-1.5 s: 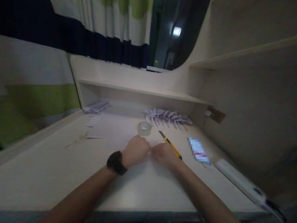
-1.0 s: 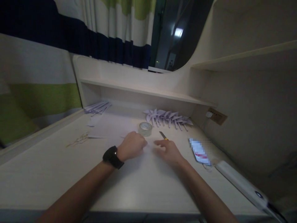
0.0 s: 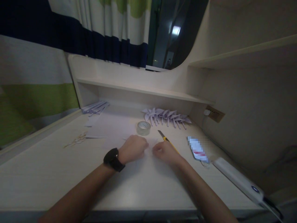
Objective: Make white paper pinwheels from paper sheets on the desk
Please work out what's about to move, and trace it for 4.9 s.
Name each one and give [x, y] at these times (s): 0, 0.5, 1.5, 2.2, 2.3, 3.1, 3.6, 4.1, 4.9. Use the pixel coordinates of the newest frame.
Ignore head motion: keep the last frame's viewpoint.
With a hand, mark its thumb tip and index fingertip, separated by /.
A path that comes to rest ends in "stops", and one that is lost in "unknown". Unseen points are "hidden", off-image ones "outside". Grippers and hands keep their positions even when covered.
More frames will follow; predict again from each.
thin rolled paper stick: [149, 147] [148, 148] [149, 147] [149, 149] [149, 148] [148, 148] [147, 153] [146, 153] [146, 151]
left hand: [141, 147]/[141, 150] [144, 147]/[145, 149] [148, 146]/[146, 149] [146, 151]/[144, 155] [146, 151]/[145, 154] [144, 149]/[143, 152] [142, 153]/[141, 157] [142, 152]/[140, 156] [144, 153]/[144, 153]
right hand: [157, 152]/[154, 153] [151, 150]/[149, 151] [150, 148]/[151, 150] [151, 152]/[153, 151] [152, 150]/[154, 150] [151, 152]/[151, 150] [149, 155]/[149, 157] stops

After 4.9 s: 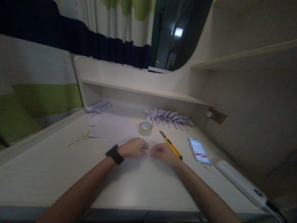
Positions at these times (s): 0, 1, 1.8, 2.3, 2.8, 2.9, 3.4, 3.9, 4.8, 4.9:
yellow utility knife: [172, 146] [172, 146] [172, 146] [172, 146] [172, 146] [172, 146] [171, 145] [175, 182] [177, 177] [177, 177]
thin rolled paper stick: [148, 151] [150, 149] [149, 148] [153, 148] [143, 160] [144, 159] [135, 174] [131, 176] stops
left hand: [145, 153]/[146, 153] [148, 149]/[147, 151] [145, 148]/[143, 150] [153, 150]/[152, 150] [144, 165]/[144, 164] [144, 167]/[147, 164] [145, 175]/[143, 177] [144, 181]/[144, 181] stops
right hand: [150, 153]/[152, 156] [152, 151]/[153, 155] [158, 154]/[158, 157] [155, 150]/[156, 151] [159, 156]/[159, 159] [166, 146]/[165, 150] [168, 142]/[172, 144] [182, 174]/[168, 162] [184, 178]/[165, 172] [184, 178]/[165, 172]

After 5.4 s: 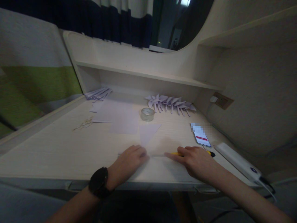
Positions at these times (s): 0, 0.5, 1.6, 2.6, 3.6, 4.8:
yellow utility knife: [181, 154] [181, 155] [181, 156] [188, 160] stops
thin rolled paper stick: [135, 155] [136, 156] [142, 153] [142, 151] [140, 151] [139, 152]

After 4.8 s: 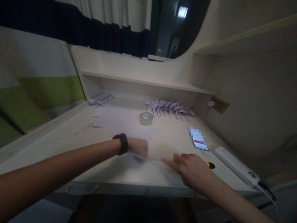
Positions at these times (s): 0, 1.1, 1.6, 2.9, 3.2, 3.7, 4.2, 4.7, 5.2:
yellow utility knife: [181, 162] [181, 159] [184, 157] [167, 156] [168, 157] [173, 161] [173, 161] [170, 159] [177, 161]
thin rolled paper stick: [137, 155] [136, 155] [137, 154] [140, 145] [142, 145] [143, 148] [142, 149] [144, 145] [142, 153]
left hand: [146, 159]/[143, 161] [146, 154]/[145, 157] [145, 151]/[145, 154] [146, 143]/[145, 145] [146, 145]/[145, 147] [146, 147]/[144, 151] [146, 147]/[142, 153] [146, 146]/[143, 151] [145, 150]/[144, 155]
right hand: [180, 165]/[164, 158] [181, 161]/[169, 155] [183, 158]/[172, 152] [167, 159]/[158, 147] [170, 159]/[158, 148] [169, 160]/[157, 150] [169, 159]/[157, 150] [167, 159]/[159, 149] [170, 160]/[158, 152]

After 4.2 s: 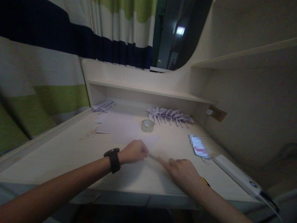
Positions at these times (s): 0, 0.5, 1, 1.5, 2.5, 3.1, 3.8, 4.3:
yellow utility knife: [175, 167] [171, 165] [178, 167] [176, 145] [174, 137] [179, 142] stops
thin rolled paper stick: [146, 155] [148, 152] [146, 159] [136, 149] [123, 134] stops
white paper square folded diagonally: [150, 141] [150, 141] [150, 141] [150, 141] [150, 141] [150, 141] [149, 143] [147, 146]
left hand: [148, 154]/[144, 160] [148, 153]/[145, 159] [147, 157]/[146, 162] [142, 149]/[140, 153] [148, 141]/[148, 138] [153, 144]/[150, 141] [152, 134]/[149, 138] [147, 130]/[148, 134]
right hand: [171, 167]/[159, 157] [169, 167]/[160, 156] [172, 168]/[160, 159] [174, 146]/[170, 138] [172, 138]/[175, 139] [159, 132]/[160, 129] [155, 133]/[155, 135] [151, 141]/[152, 142]

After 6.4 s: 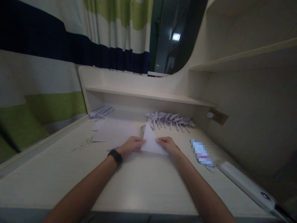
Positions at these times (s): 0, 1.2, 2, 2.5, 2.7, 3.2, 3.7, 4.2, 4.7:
white paper square folded diagonally: [151, 142] [147, 137] [149, 138] [150, 142] [150, 142] [150, 141] [153, 133] [152, 138] [147, 135]
left hand: [146, 140]/[146, 144] [144, 135]/[148, 137] [147, 140]/[150, 138] [143, 141]/[146, 137] [141, 139]/[142, 130] [138, 137]/[141, 137] [141, 136]/[143, 138] [146, 141]/[148, 137] [145, 138]/[144, 138]
right hand: [156, 140]/[155, 141] [151, 145]/[153, 134] [153, 143]/[152, 137] [158, 138]/[161, 131] [160, 139]/[161, 131] [166, 148]/[160, 139] [166, 136]/[164, 137] [163, 137]/[164, 138] [163, 135]/[164, 132]

